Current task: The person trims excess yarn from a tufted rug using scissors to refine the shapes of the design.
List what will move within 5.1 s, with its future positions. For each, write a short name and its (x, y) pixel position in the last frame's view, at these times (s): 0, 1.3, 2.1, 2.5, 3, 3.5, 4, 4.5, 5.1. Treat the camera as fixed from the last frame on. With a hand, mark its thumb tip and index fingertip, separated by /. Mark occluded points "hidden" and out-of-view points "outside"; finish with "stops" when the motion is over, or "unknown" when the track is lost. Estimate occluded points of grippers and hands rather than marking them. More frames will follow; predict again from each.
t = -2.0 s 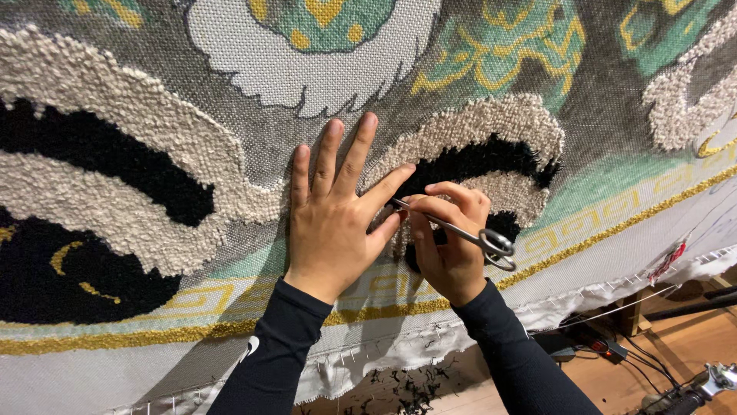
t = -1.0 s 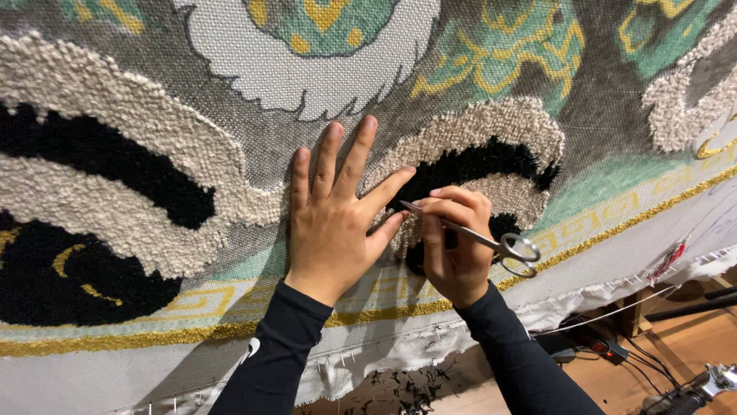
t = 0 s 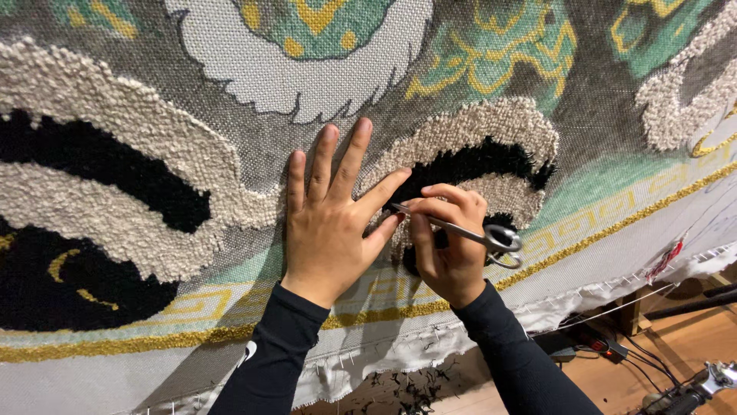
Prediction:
small metal scissors: (458, 229) (507, 207) (515, 193) (490, 226) (477, 225) (476, 231) stops
left hand: (397, 217)/(406, 173) (426, 262)/(424, 210) (430, 269)/(423, 215) (430, 264)/(416, 208) (431, 262)/(414, 209) (421, 266)/(412, 207) (431, 264)/(414, 205) stops
right hand: (416, 214)/(413, 208) (471, 210)/(469, 195) (487, 204)/(486, 185) (452, 219)/(450, 205) (438, 218)/(437, 204) (434, 216)/(438, 205) (429, 213)/(432, 199) (434, 212)/(439, 203) (432, 215)/(437, 208)

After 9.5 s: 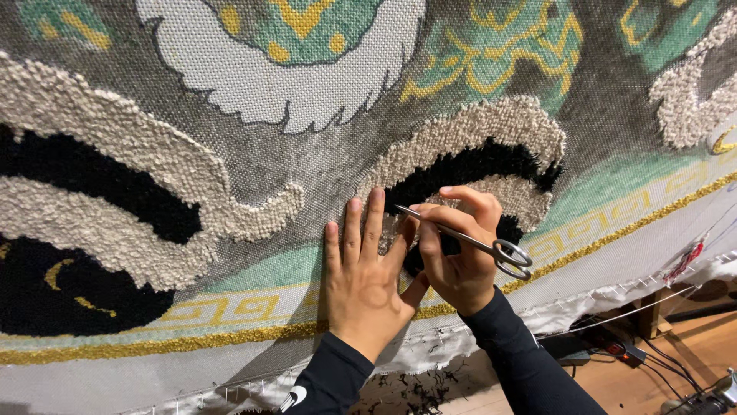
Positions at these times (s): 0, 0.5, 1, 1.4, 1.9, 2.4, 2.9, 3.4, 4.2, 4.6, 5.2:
small metal scissors: (463, 237) (453, 242) (452, 241) (468, 237) (454, 238) (479, 235) (456, 235) (465, 234) (465, 230) (473, 236) (470, 242)
left hand: (427, 279)/(411, 219) (424, 270)/(411, 210) (428, 272)/(410, 208) (428, 270)/(416, 212) (431, 272)/(413, 210) (434, 266)/(415, 211) (409, 266)/(406, 223) (407, 275)/(405, 231) (431, 266)/(411, 215) (441, 272)/(416, 214) (412, 276)/(412, 215)

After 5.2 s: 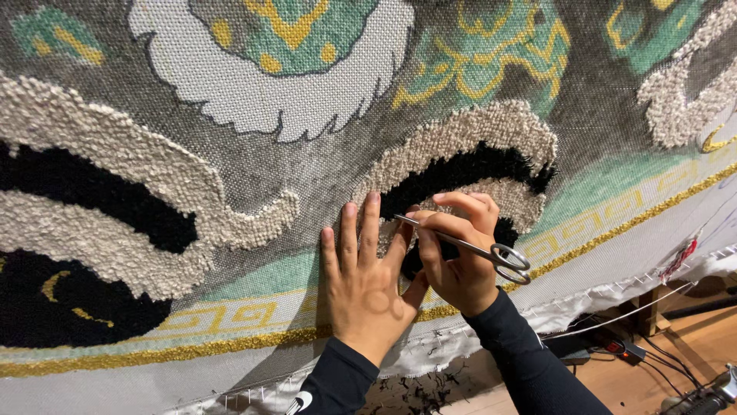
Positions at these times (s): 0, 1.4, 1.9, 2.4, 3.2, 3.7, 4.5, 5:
small metal scissors: (463, 244) (447, 249) (452, 242) (462, 241) (455, 243) (441, 249) stops
left hand: (408, 279)/(406, 219) (428, 267)/(405, 215) (417, 271)/(405, 227) (390, 283)/(399, 240) (417, 269)/(404, 228) (404, 287)/(394, 244) (396, 276)/(399, 213) (400, 278)/(390, 261)
right hand: (423, 226)/(423, 220) (410, 225)/(408, 218) (414, 226)/(414, 216) (421, 223)/(421, 217) (413, 225)/(415, 215) (407, 225)/(404, 218) (404, 228)/(401, 221) (401, 226)/(400, 219)

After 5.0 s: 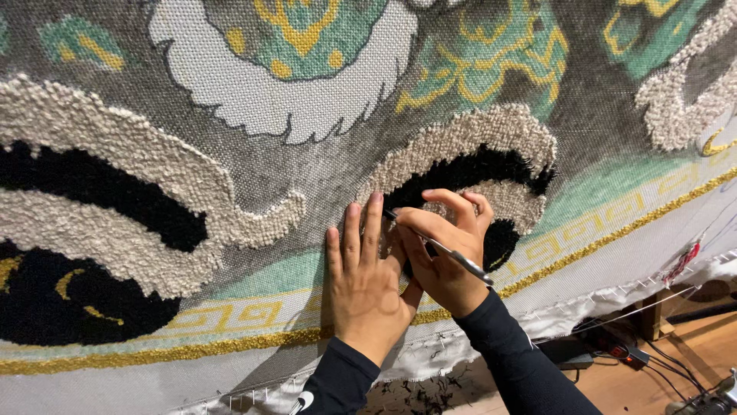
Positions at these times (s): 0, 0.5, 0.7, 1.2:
small metal scissors: (441, 249) (470, 248) (468, 247) (470, 240)
left hand: (402, 280)/(393, 263) (427, 268)/(412, 224) (427, 267)/(410, 229) (410, 288)/(412, 230)
right hand: (404, 228)/(403, 221) (433, 230)/(434, 224) (430, 229)/(429, 222) (428, 226)/(424, 217)

